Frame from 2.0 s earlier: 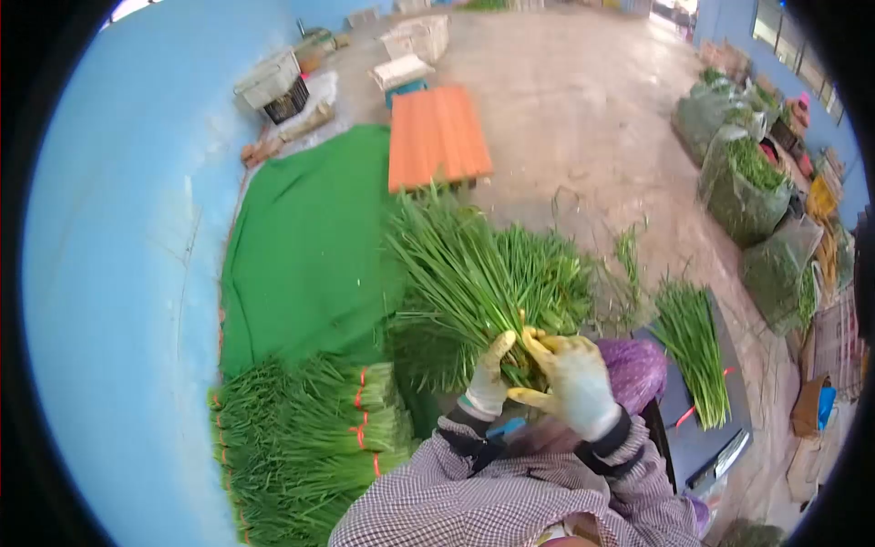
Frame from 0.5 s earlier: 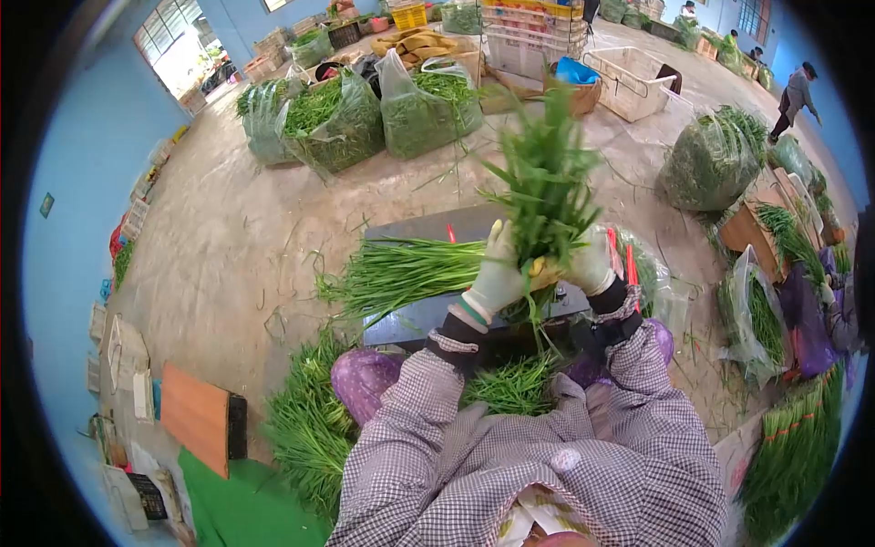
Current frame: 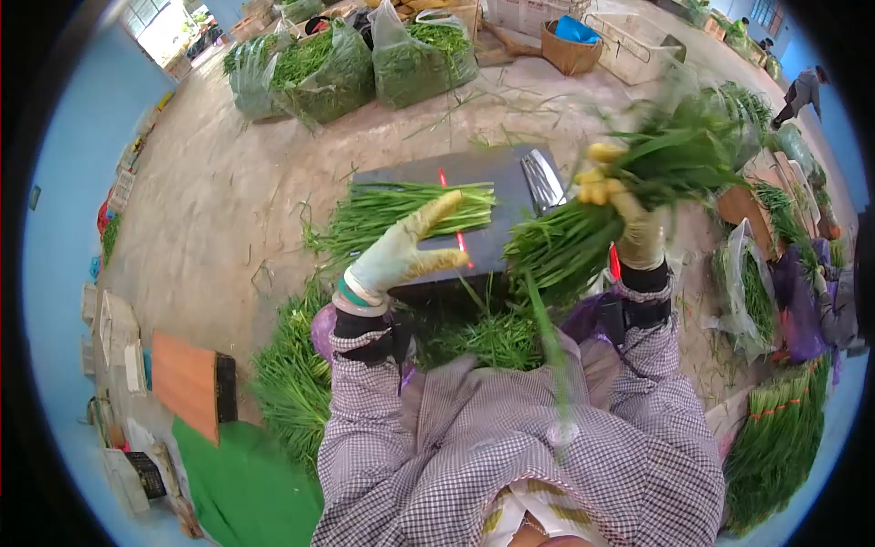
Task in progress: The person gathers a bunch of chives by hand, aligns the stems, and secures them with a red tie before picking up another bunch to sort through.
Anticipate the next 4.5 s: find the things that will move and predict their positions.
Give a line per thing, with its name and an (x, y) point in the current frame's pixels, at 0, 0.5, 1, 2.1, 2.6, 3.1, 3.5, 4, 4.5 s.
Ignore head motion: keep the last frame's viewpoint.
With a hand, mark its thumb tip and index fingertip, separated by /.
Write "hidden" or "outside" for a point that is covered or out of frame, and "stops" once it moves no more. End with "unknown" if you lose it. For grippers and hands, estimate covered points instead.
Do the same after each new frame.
bunch of green chives: (618, 191) (491, 226) (388, 277) (357, 302) (345, 326) (369, 340) (357, 349) (359, 354) (348, 371)
left hand: (468, 263)/(461, 196) (508, 289)/(514, 242) (358, 245)/(364, 230) (290, 282)/(301, 277) (253, 338)/(259, 332) (269, 348)/(278, 349) (260, 360)/(266, 360) (259, 364)/(263, 361) (259, 373)/(262, 369)
right hand: (603, 178)/(592, 151) (504, 266)/(487, 214) (447, 276)/(425, 292) (461, 317)/(468, 299) (491, 294)/(486, 287) (462, 327)/(449, 310) (530, 266)/(531, 261) (482, 346)/(482, 334) (430, 327)/(431, 306)

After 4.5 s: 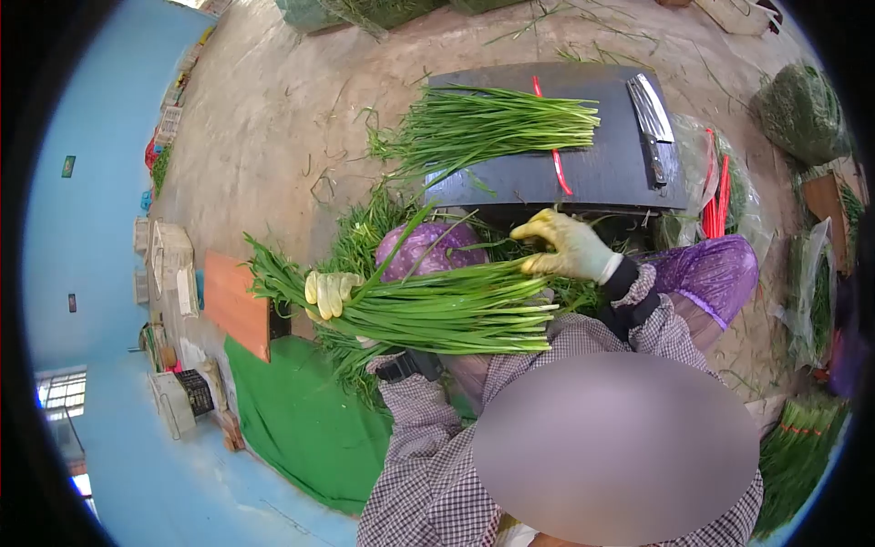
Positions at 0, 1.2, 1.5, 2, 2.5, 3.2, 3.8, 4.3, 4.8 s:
left hand: (311, 310)/(315, 305) (314, 307)/(315, 304) (312, 318)/(311, 308) (316, 322)/(313, 312) (317, 328)/(314, 319) (315, 325)/(315, 315) (307, 331)/(307, 322) (313, 341)/(311, 331) (320, 334)/(316, 322)
right hand: (523, 266)/(524, 239) (457, 238)/(440, 185) (465, 271)/(453, 252) (540, 278)/(517, 254) (549, 272)/(540, 272) (509, 256)/(491, 255) (521, 287)/(522, 268) (537, 260)/(545, 254) (505, 289)/(484, 273)

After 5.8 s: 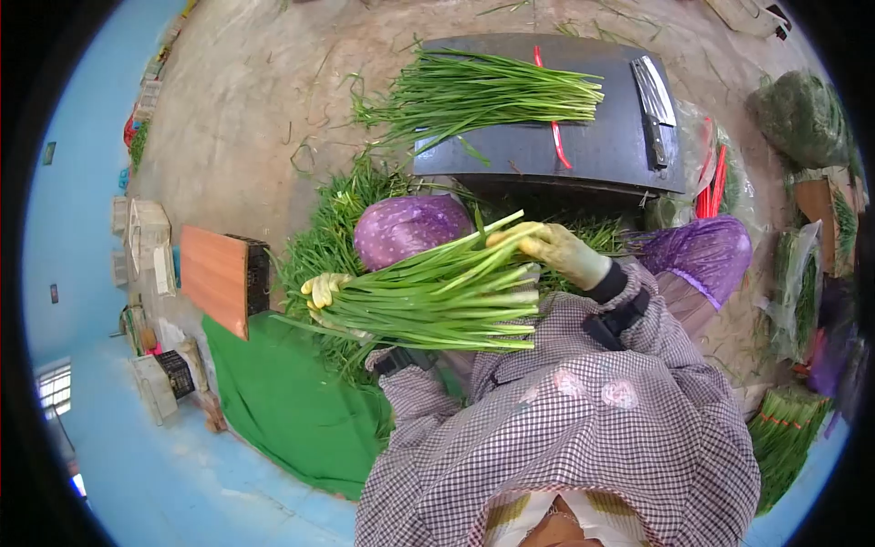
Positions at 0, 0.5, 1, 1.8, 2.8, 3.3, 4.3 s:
right hand: (518, 248)/(499, 241) (569, 241)/(570, 232) (513, 257)/(501, 253) (527, 220)/(515, 228) (507, 228)/(489, 227) (504, 229)/(496, 232) (493, 226)/(485, 219)

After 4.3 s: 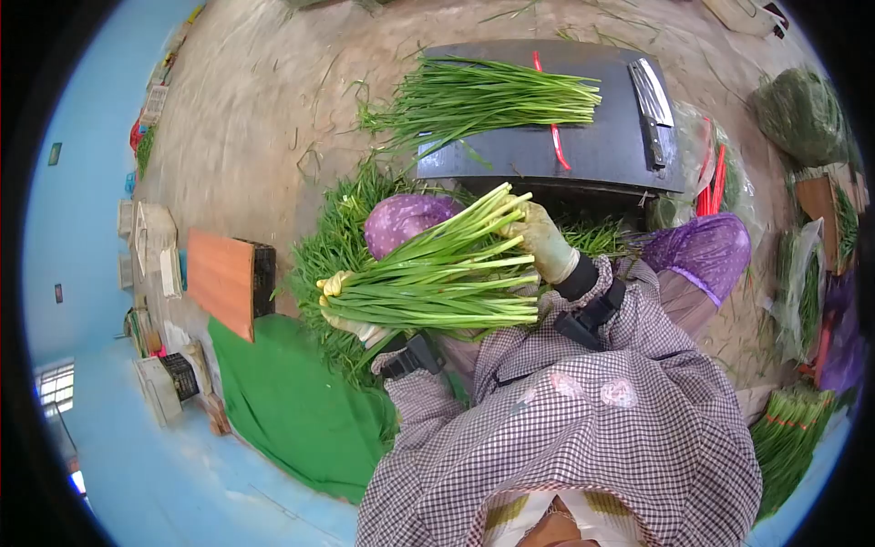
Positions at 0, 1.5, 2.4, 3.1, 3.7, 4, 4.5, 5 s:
bunch of green chives: (421, 280) (388, 270) (412, 262) (387, 270) (412, 255) (404, 260) stops
left hand: (322, 300)/(321, 284) (298, 298)/(301, 275) (310, 290)/(321, 274) (309, 296)/(304, 277) (315, 286)/(314, 267) (310, 290)/(309, 271) stops
right hand: (493, 224)/(485, 217) (471, 240)/(486, 233) (616, 250)/(623, 236) (466, 221)/(483, 216) (514, 210)/(516, 200) (492, 213)/(493, 203) (494, 213)/(493, 204) (505, 205)/(509, 200)

